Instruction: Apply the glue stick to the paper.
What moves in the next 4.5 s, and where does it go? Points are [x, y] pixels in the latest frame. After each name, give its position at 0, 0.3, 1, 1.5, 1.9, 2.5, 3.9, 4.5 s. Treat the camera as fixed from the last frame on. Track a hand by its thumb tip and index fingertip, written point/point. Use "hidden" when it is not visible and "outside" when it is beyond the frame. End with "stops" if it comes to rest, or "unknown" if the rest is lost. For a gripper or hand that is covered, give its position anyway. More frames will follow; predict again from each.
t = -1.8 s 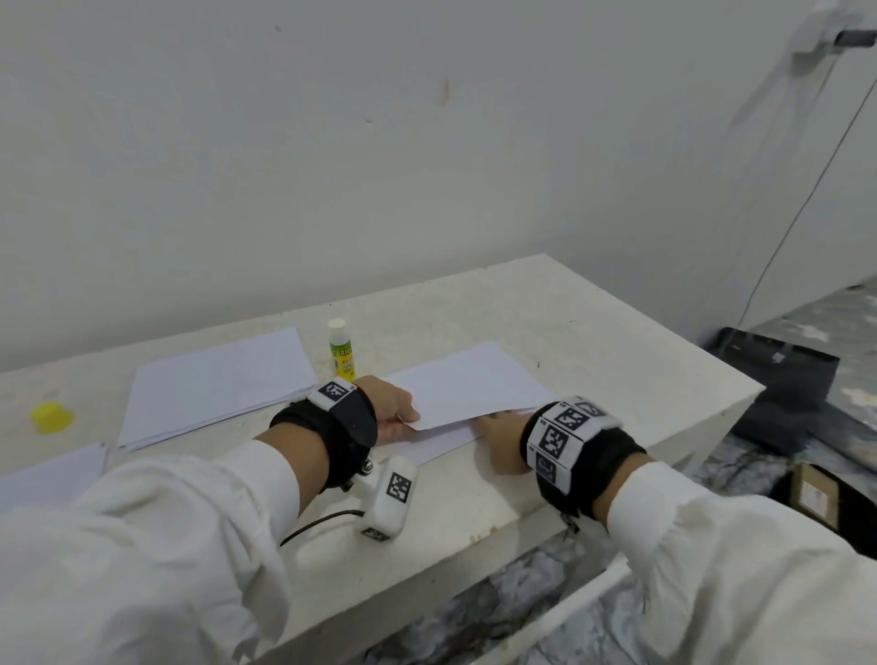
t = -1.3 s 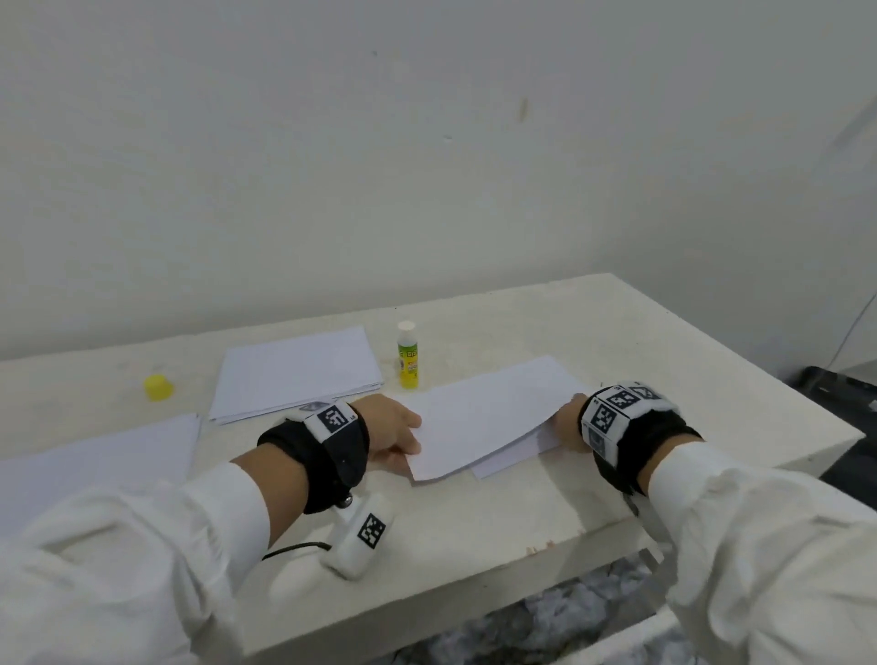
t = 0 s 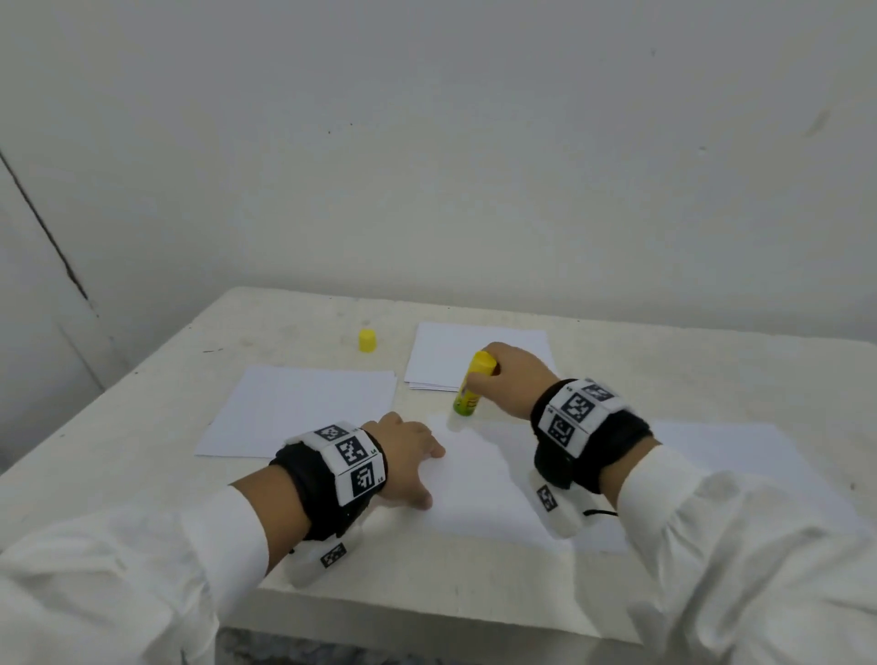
yellow glue stick: [474, 384] [442, 393] [580, 407] [445, 414] [437, 448] [571, 495] [620, 474] [620, 359]
left hand: [434, 500]/[444, 443] [435, 497]/[445, 441] [430, 500]/[431, 437] [423, 530]/[427, 421] [418, 527]/[429, 434] [417, 521]/[438, 419] [548, 501]/[547, 431] [545, 501]/[543, 454]
right hand: [467, 379]/[477, 375] [436, 391]/[447, 384] [572, 403]/[589, 400] [434, 412]/[458, 418] [425, 449]/[452, 451] [555, 499]/[577, 498] [601, 476]/[630, 479] [613, 372]/[613, 353]

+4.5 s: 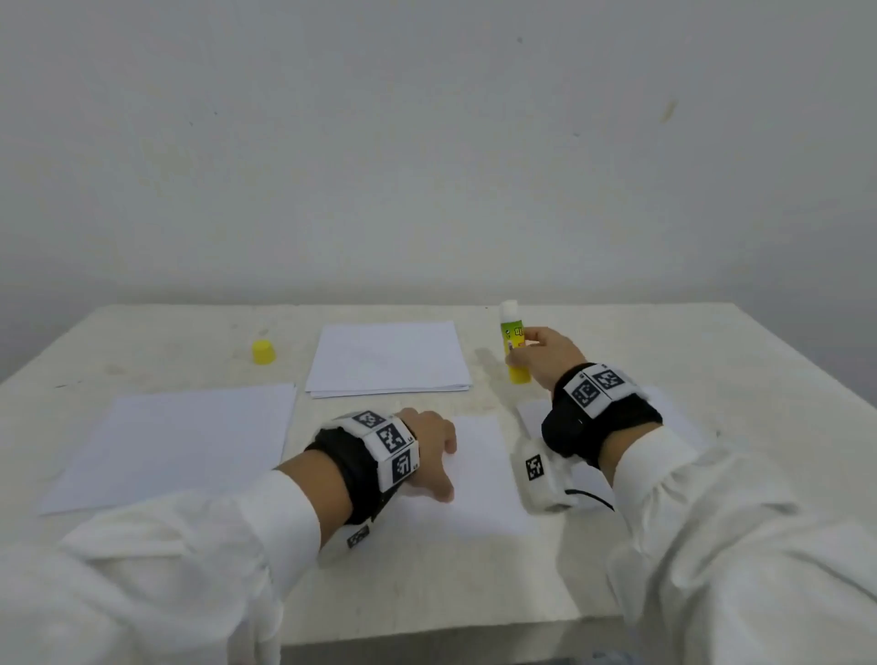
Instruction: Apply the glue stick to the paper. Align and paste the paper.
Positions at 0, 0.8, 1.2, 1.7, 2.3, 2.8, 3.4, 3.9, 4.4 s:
yellow glue stick: [515, 343] [507, 362] stops
white paper sheet: [178, 441] [178, 441] [178, 441] [178, 441] [88, 444] [57, 439] [73, 448] [125, 428] [393, 467]
left hand: [452, 494]/[451, 446] [429, 472]/[438, 471] [235, 437]/[213, 436] [134, 481]/[137, 418] [136, 481]/[135, 420] [116, 466]/[63, 406] [82, 472]/[53, 484] [103, 431]/[94, 424] [329, 499]/[341, 474]
right hand: [510, 356]/[511, 337] [514, 418]/[530, 410] [328, 408]/[352, 402] [241, 453]/[293, 393] [227, 410]/[236, 412] [188, 468]/[203, 453] [208, 441]/[239, 420] [252, 436]/[273, 432] [482, 480]/[502, 474]

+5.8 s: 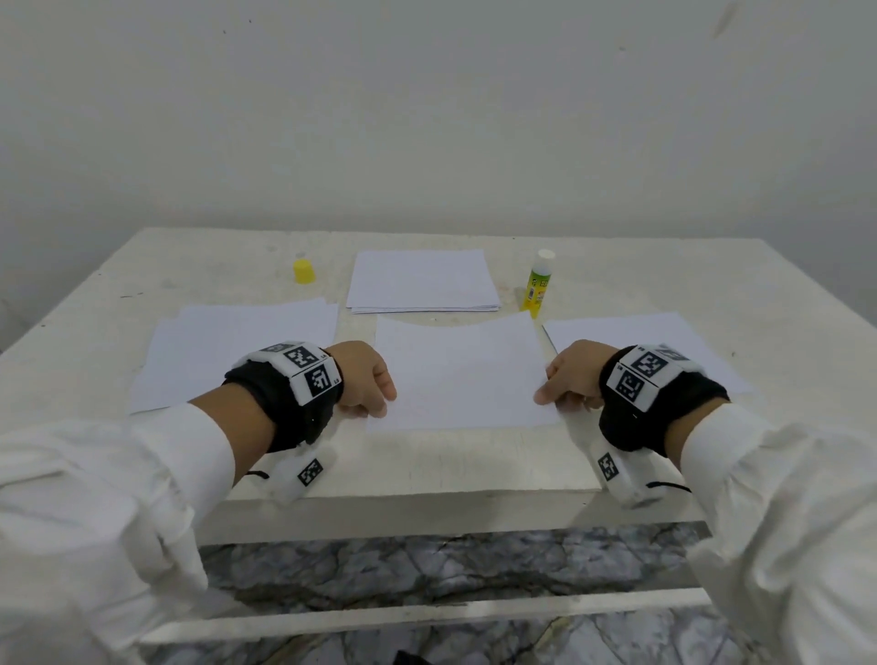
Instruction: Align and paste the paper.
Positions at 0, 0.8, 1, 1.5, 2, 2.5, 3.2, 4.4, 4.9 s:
white paper sheet: [460, 374] [458, 375] [458, 375] [457, 376] [457, 376] [422, 380] [422, 380] [457, 379] [438, 334]
left hand: [381, 409]/[389, 400] [380, 412]/[389, 397] [380, 411]/[388, 398] [379, 412]/[387, 398] [383, 413]/[391, 398] [386, 423]/[388, 350] [427, 424]/[412, 330] [411, 418]/[393, 308] [361, 345]/[379, 324]
right hand: [539, 403]/[555, 395] [536, 401]/[551, 392] [535, 395]/[549, 385] [534, 407]/[550, 395] [536, 405]/[549, 394] [441, 418]/[458, 402] [525, 419]/[517, 335] [527, 427]/[517, 355] [500, 355]/[505, 333]

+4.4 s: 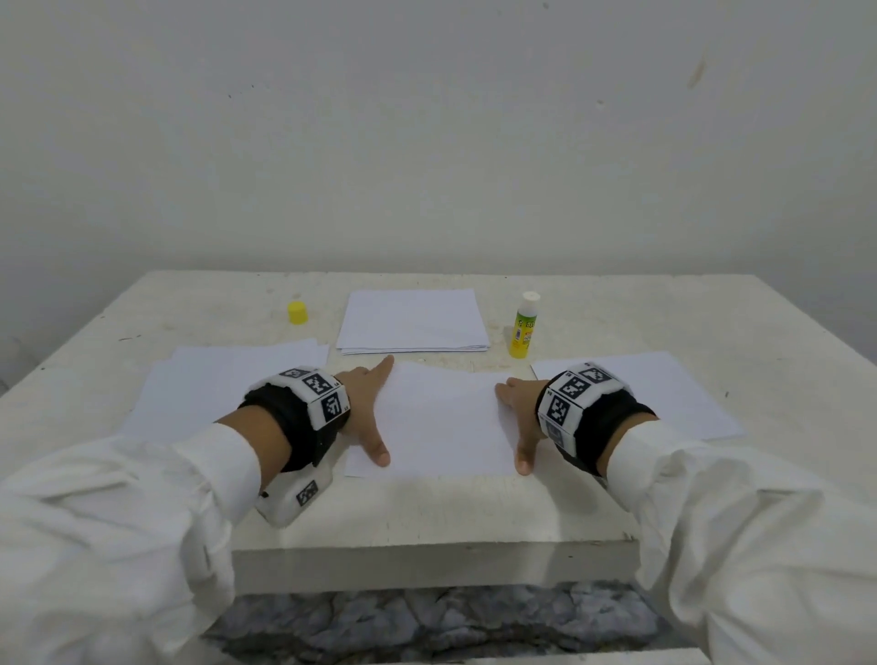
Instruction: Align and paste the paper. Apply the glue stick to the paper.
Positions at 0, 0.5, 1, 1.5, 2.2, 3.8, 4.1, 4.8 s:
yellow glue stick: [525, 325] [525, 325] [525, 325] [525, 325] [525, 325] [525, 325] [525, 325] [502, 302]
white paper sheet: [441, 421] [422, 376] [413, 317] stops
white paper sheet: [655, 391] [655, 391] [655, 391] [655, 391] [655, 391] hidden [572, 415] [427, 423]
left hand: [393, 462]/[380, 350] [345, 388]/[363, 366] [372, 328]/[364, 314] [452, 355]/[435, 355] [589, 422]/[541, 385] unknown
right hand: [511, 472]/[504, 396] [485, 396]/[491, 374] [465, 338]/[475, 332] [503, 376]/[516, 375] [628, 430]/[676, 414] unknown

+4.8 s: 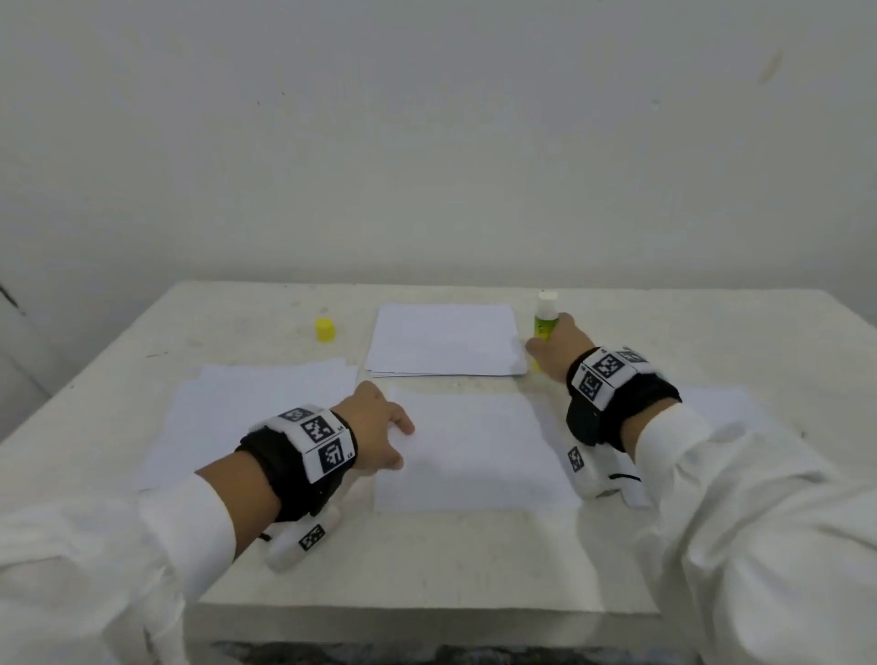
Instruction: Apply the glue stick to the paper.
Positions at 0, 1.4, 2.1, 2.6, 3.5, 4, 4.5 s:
yellow glue stick: [545, 325] [553, 377] [386, 440] [512, 462] [544, 372] [579, 443] [582, 335]
left hand: [403, 460]/[411, 430] [389, 490]/[395, 405] [380, 501]/[392, 405] [381, 496]/[393, 397] [510, 480]/[505, 405] [513, 477]/[507, 398] [510, 489]/[503, 424]
right hand: [531, 344]/[545, 336] [545, 376]/[563, 377] [377, 439]/[401, 443] [498, 465]/[516, 460] [530, 370]/[555, 373] [564, 446]/[580, 443] [565, 354]/[572, 342]

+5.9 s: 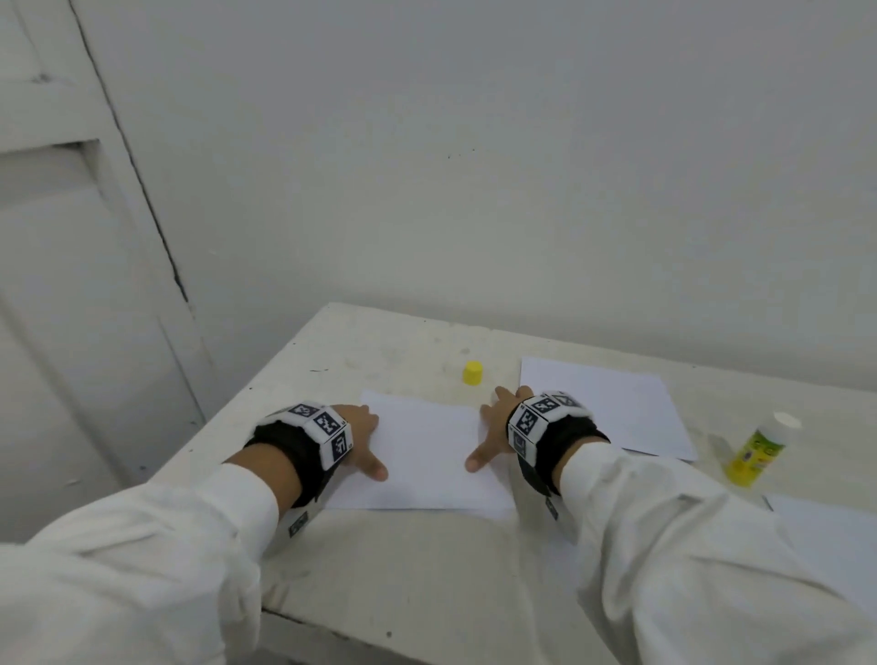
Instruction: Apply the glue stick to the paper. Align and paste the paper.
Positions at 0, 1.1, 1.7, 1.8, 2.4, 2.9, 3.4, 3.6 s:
white paper sheet: [425, 455] [414, 435] [419, 429] [421, 419] [619, 477] [650, 535] stops
left hand: [387, 466]/[371, 408] [357, 381]/[331, 392] [355, 435]/[342, 436] [355, 428]/[352, 432] [529, 483]/[530, 451] [553, 549]/[564, 532] stops
right hand: [459, 466]/[487, 411] [483, 441]/[482, 443] [480, 456]/[492, 453] [482, 453]/[493, 451] [702, 544]/[714, 528] [742, 597]/[754, 577] [735, 597]/[750, 586] [742, 596]/[764, 596]

